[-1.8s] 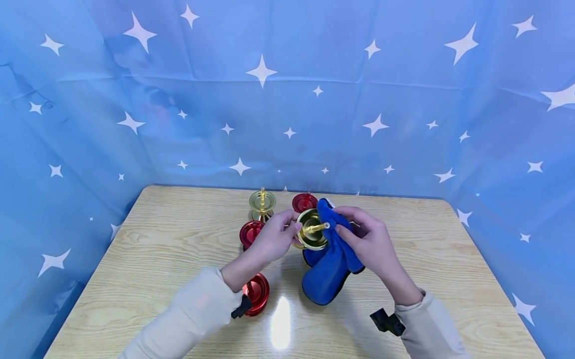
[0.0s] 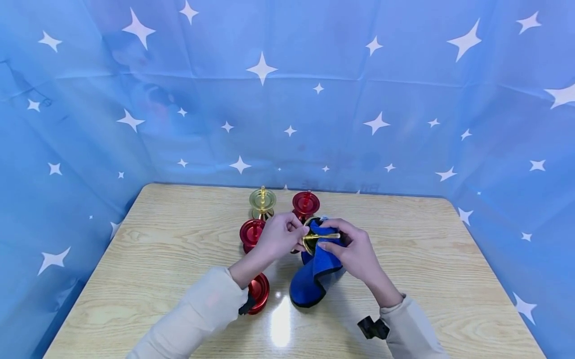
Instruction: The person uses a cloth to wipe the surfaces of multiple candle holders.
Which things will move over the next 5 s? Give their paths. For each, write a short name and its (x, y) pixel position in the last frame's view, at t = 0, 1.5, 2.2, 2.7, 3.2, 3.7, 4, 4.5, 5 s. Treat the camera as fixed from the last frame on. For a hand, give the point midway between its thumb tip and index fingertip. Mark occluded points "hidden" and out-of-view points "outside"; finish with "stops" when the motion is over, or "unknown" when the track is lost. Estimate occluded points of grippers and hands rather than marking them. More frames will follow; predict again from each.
gold candle holder: (309, 237) (304, 252) (310, 233) (310, 226) (308, 229) (308, 240) (314, 256) (308, 234) (310, 258)
blue and gray cloth: (317, 267) (324, 270) (337, 257) (325, 251) (322, 255) (325, 259) (333, 264) (321, 261) (331, 271)
right hand: (327, 235) (322, 246) (348, 229) (337, 225) (333, 236) (332, 240) (333, 243) (333, 241) (335, 246)

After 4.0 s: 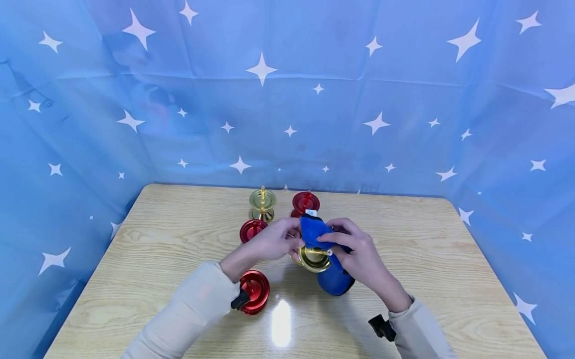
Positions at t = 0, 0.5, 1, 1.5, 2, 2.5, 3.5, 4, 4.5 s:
gold candle holder: (314, 256) (308, 234) (310, 258) (314, 238) (313, 233) (312, 243) (307, 240) (310, 254) (311, 227)
blue and gray cloth: (333, 264) (321, 261) (330, 271) (327, 265) (322, 263) (328, 262) (319, 263) (330, 267) (313, 258)
left hand: (314, 241) (307, 231) (311, 242) (317, 233) (314, 231) (315, 239) (311, 233) (312, 239) (312, 222)
right hand: (333, 244) (333, 242) (335, 246) (341, 232) (340, 236) (337, 239) (332, 243) (335, 241) (336, 241)

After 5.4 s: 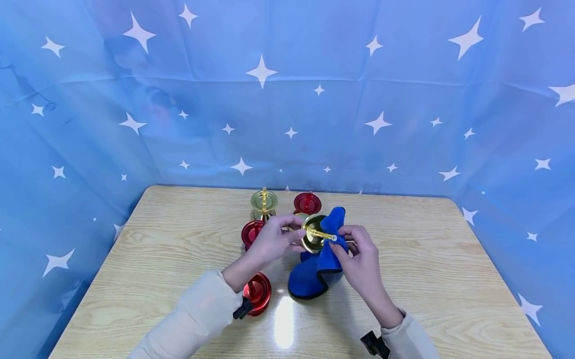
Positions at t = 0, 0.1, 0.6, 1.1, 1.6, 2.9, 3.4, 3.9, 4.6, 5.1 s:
gold candle holder: (314, 233) (313, 242) (311, 262) (308, 236) (310, 257) (310, 224) (307, 231) (314, 227) (313, 223) (310, 232)
blue and gray cloth: (320, 262) (324, 264) (330, 273) (319, 264) (334, 269) (318, 263) (322, 266) (326, 265) (334, 267) (334, 276)
left hand: (315, 232) (316, 236) (313, 247) (312, 227) (317, 238) (312, 222) (312, 225) (320, 229) (319, 229) (321, 241)
right hand: (340, 241) (339, 242) (333, 249) (335, 243) (334, 244) (346, 232) (349, 229) (352, 226) (350, 237) (341, 243)

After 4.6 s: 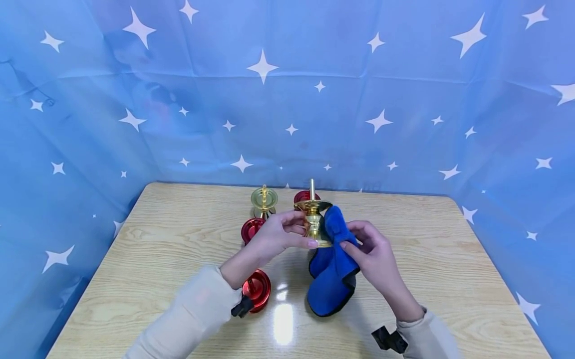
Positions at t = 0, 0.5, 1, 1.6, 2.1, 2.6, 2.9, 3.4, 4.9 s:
left hand: (319, 227) (321, 239) (319, 232) (319, 234) (321, 228) (318, 232) stops

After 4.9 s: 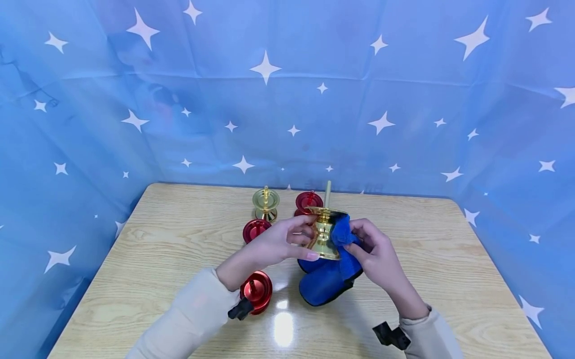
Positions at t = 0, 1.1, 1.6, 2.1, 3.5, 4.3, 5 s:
gold candle holder: (323, 230) (324, 227) (313, 231) (319, 233) (315, 247) (276, 191) (230, 204)
blue and gray cloth: (332, 267) (333, 268) (330, 267) (330, 271) (334, 279) (333, 266) (337, 271)
left hand: (324, 235) (325, 232) (320, 237) (320, 239) (326, 227) (279, 185) (231, 199)
right hand: (352, 238) (350, 239) (343, 242) (347, 244) (348, 254) (353, 246) (359, 247)

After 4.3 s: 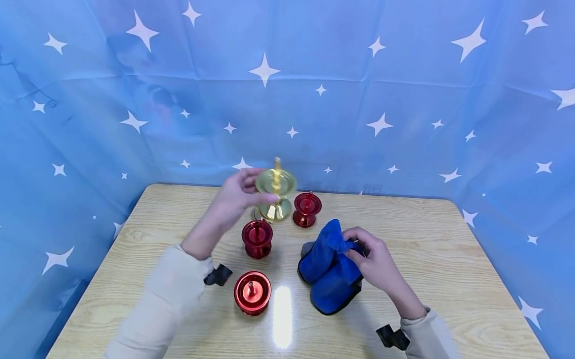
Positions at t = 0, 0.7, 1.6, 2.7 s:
gold candle holder: (275, 191) (229, 205) (227, 203) hidden
left hand: (278, 186) (230, 200) (227, 199) unknown

